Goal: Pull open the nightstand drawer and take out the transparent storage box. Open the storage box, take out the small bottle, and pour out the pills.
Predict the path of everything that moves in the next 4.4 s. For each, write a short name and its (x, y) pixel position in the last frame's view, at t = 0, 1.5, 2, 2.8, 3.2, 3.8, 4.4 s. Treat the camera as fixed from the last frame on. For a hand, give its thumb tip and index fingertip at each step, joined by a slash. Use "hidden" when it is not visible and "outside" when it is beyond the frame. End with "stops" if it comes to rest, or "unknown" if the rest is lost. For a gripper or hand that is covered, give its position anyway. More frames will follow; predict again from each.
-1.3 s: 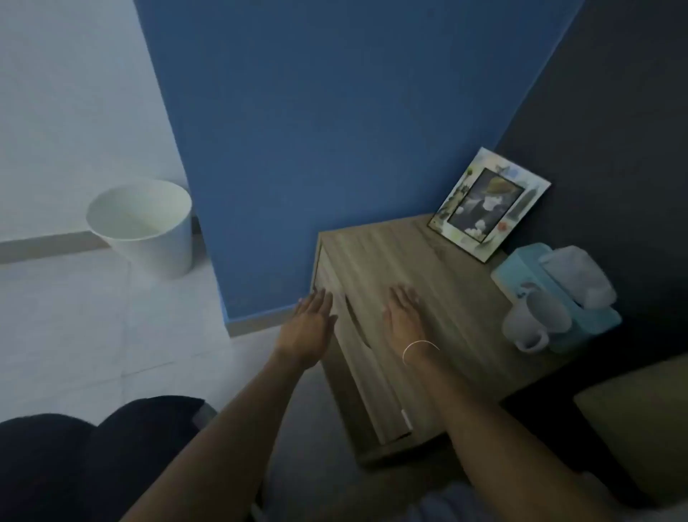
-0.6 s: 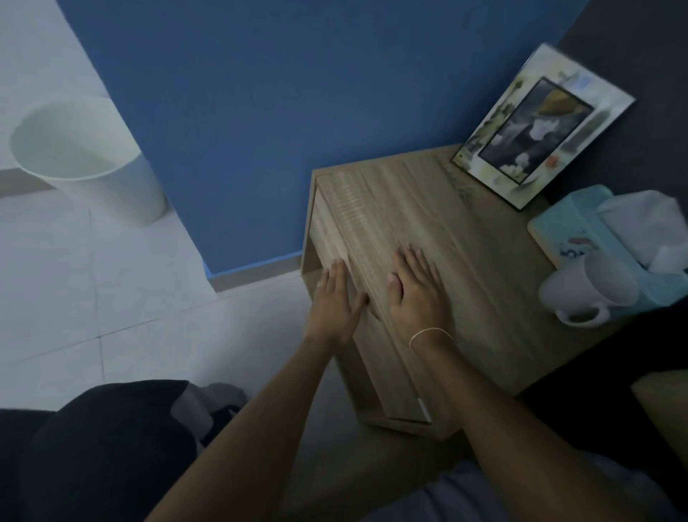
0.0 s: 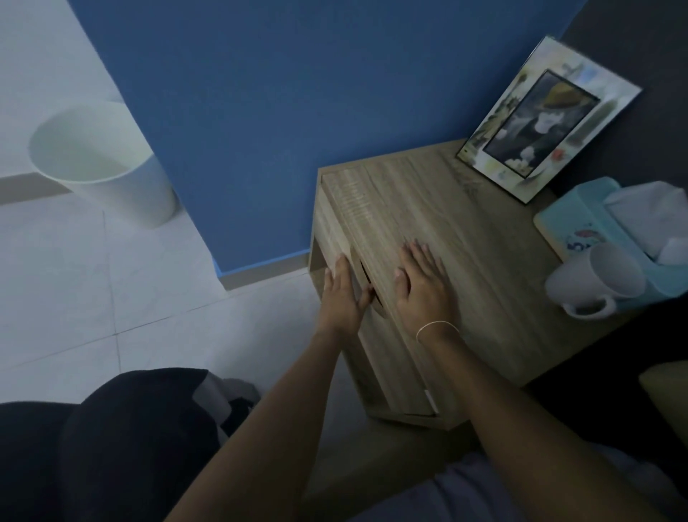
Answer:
wooden nightstand drawer: (372, 325) (318, 325) (312, 324) (324, 331) stops
clear storage box with blue handle: hidden (312, 358) (312, 358) (300, 329) (297, 323) (318, 244) (418, 229)
left hand: (373, 283)/(341, 255) (273, 287)/(258, 249) (244, 296)/(234, 256) (315, 293)/(294, 267) (313, 280)/(295, 263) (326, 172)/(296, 145) (374, 186)/(347, 160)
right hand: (401, 271)/(405, 245) (391, 281)/(411, 256) (389, 286)/(409, 260) (284, 397)/(325, 317) (286, 390)/(326, 307) (314, 318)/(359, 215) (408, 299)/(430, 201)

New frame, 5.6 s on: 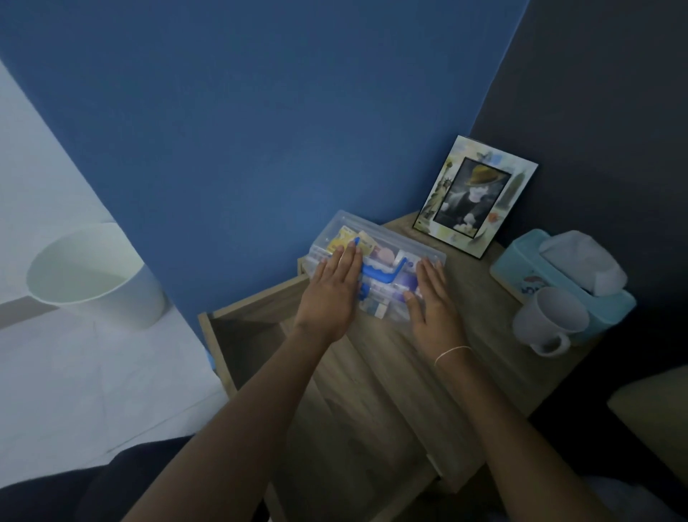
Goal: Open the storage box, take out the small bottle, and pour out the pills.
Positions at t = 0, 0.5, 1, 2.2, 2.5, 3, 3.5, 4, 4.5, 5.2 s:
clear storage box with blue handle: (376, 266) (390, 254) (391, 251) (388, 250) (387, 250) (395, 256) stops
left hand: (355, 282)/(356, 245) (341, 271)/(359, 228) (342, 271)/(359, 226) (372, 261)/(375, 273) (370, 282)/(361, 278) (346, 242)/(330, 212) (366, 217)/(354, 156) (355, 231)/(348, 198) (365, 277)/(360, 247) (405, 244)/(403, 239)
right hand: (406, 290)/(420, 260) (420, 275)/(432, 251) (421, 270)/(433, 246) (421, 278)/(438, 247) (422, 279)/(438, 248) (445, 261)/(462, 246) (447, 221)/(490, 186) (447, 224)/(485, 195) (436, 323)/(457, 299) (421, 342)/(436, 321)

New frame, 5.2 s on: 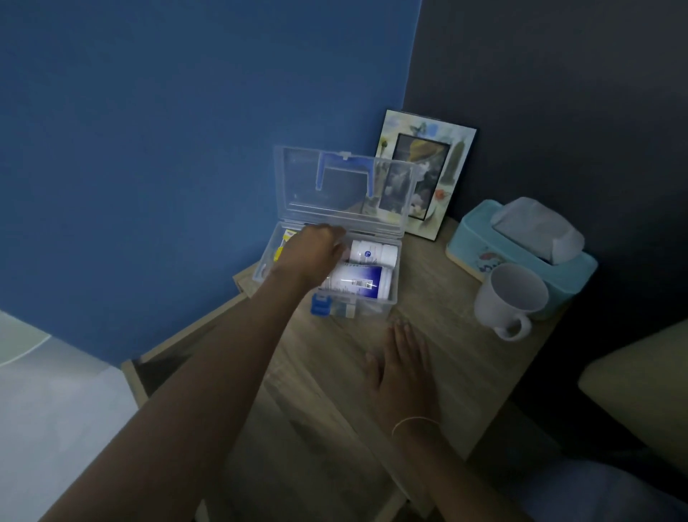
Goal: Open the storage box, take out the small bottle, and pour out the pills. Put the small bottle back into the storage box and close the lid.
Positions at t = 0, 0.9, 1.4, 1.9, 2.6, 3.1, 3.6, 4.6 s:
small clear pill bottle: hidden (334, 242) (335, 372) (375, 438) (395, 422) (406, 420) (416, 418) (414, 426)
pink bottle cap: hidden (335, 234) (334, 372) (379, 446) (399, 421) (404, 405) (372, 407) (383, 410)
left hand: (339, 244)/(339, 238) (336, 235)/(331, 222) (351, 384)/(339, 357) (394, 451)/(395, 409) (408, 428)/(400, 392) (415, 402)/(400, 393) (380, 406)/(376, 385) (378, 443)/(384, 409)
right hand: (372, 351)/(390, 321) (372, 353)/(392, 323) (352, 362)/(343, 365) (389, 410)/(357, 424) (410, 402)/(376, 402) (415, 402)/(393, 395) (405, 418)/(414, 404) (401, 434)/(410, 415)

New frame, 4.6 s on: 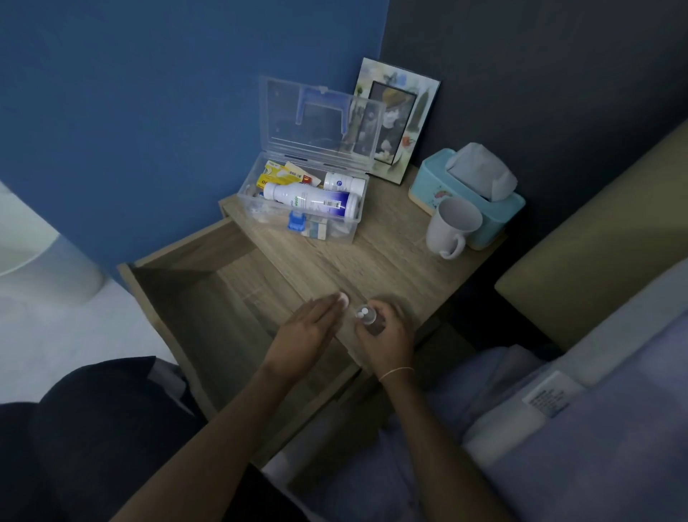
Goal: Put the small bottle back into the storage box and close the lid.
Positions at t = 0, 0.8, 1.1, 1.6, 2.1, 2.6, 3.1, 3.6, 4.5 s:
white mug: (453, 227) (453, 227) (453, 227) (453, 227) (453, 227) (453, 227) (452, 224) (413, 246) (388, 265)
left hand: (338, 324)/(344, 300) (335, 326)/(340, 297) (334, 327)/(340, 299) (336, 324)/(338, 293) (332, 315)/(332, 284) (331, 270)/(330, 242) (321, 268)/(323, 243) (322, 266)/(322, 242) (317, 268)/(317, 239)
right hand: (357, 320)/(365, 308) (356, 322)/(364, 310) (356, 323)/(363, 312) (356, 319)/(368, 297) (361, 313)/(370, 296) (424, 243)/(468, 231) (447, 240)/(444, 245) (412, 266)/(411, 267) (401, 271)/(436, 261)

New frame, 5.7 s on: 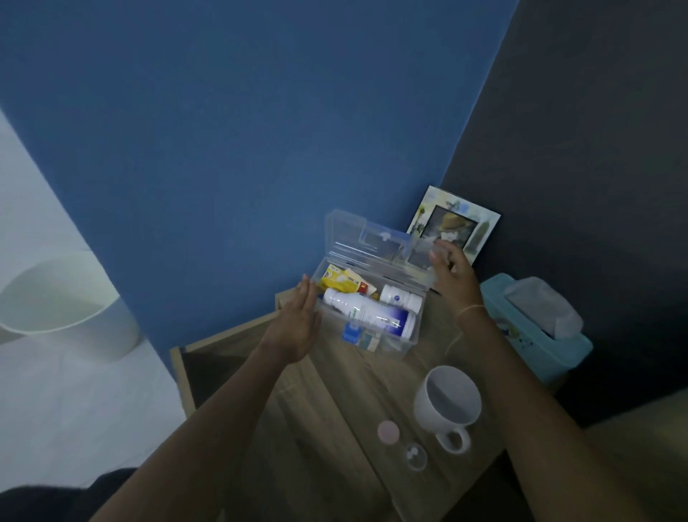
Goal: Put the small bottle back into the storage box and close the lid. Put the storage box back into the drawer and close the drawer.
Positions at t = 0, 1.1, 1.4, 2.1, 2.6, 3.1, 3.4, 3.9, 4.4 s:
clear storage box with blue handle: (369, 302) (362, 308) (361, 309) (359, 309) (359, 309) (358, 308) (362, 308) (355, 312) (279, 358)
left hand: (320, 311)/(310, 281) (329, 324)/(322, 281) (335, 348)/(324, 285) (347, 328)/(332, 289) (351, 335)/(334, 289) (351, 335)/(332, 288) (345, 310)/(320, 276) (316, 283)/(308, 284) (225, 306)/(228, 298)
right hand: (429, 253)/(429, 244) (398, 341)/(401, 308) (391, 319)/(398, 293) (389, 320)/(399, 291) (389, 319)/(397, 291) (389, 320)/(396, 293) (397, 294)/(422, 281) (392, 300)/(389, 317) (322, 358)/(322, 357)

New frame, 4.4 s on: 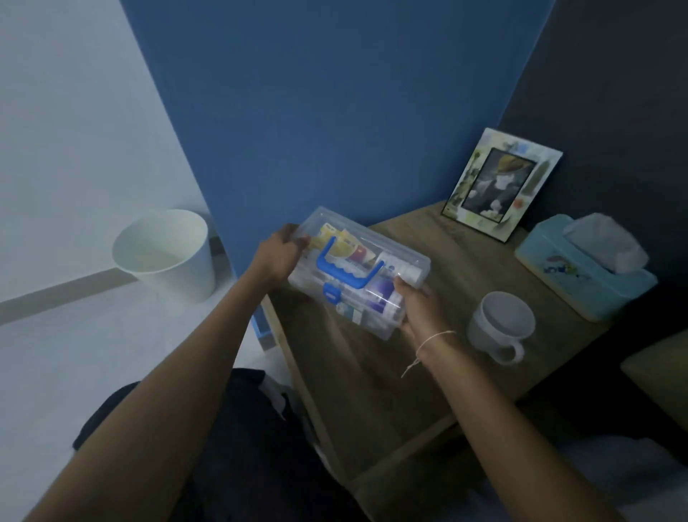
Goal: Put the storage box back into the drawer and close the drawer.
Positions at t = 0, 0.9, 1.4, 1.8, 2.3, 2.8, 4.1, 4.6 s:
wooden nightstand drawer: (349, 371) (349, 371) (349, 371) (349, 371) (349, 371) (358, 366) (388, 347) (389, 345)
clear storage box with blue handle: (356, 272) (347, 345) (338, 342) (340, 343) (340, 343) (340, 343) hidden hidden
left hand: (305, 235)/(305, 231) (324, 314)/(319, 302) (339, 323)/(332, 295) (338, 339)/(333, 305) (291, 305)/(268, 286) (295, 304)/(265, 288) (361, 322)/(356, 283) (360, 325)/(359, 284)
right hand: (389, 278)/(388, 279) (357, 373)/(372, 367) (352, 364)/(373, 336) (349, 374)/(370, 347) (377, 275)/(383, 256) (387, 277)/(390, 259) stops

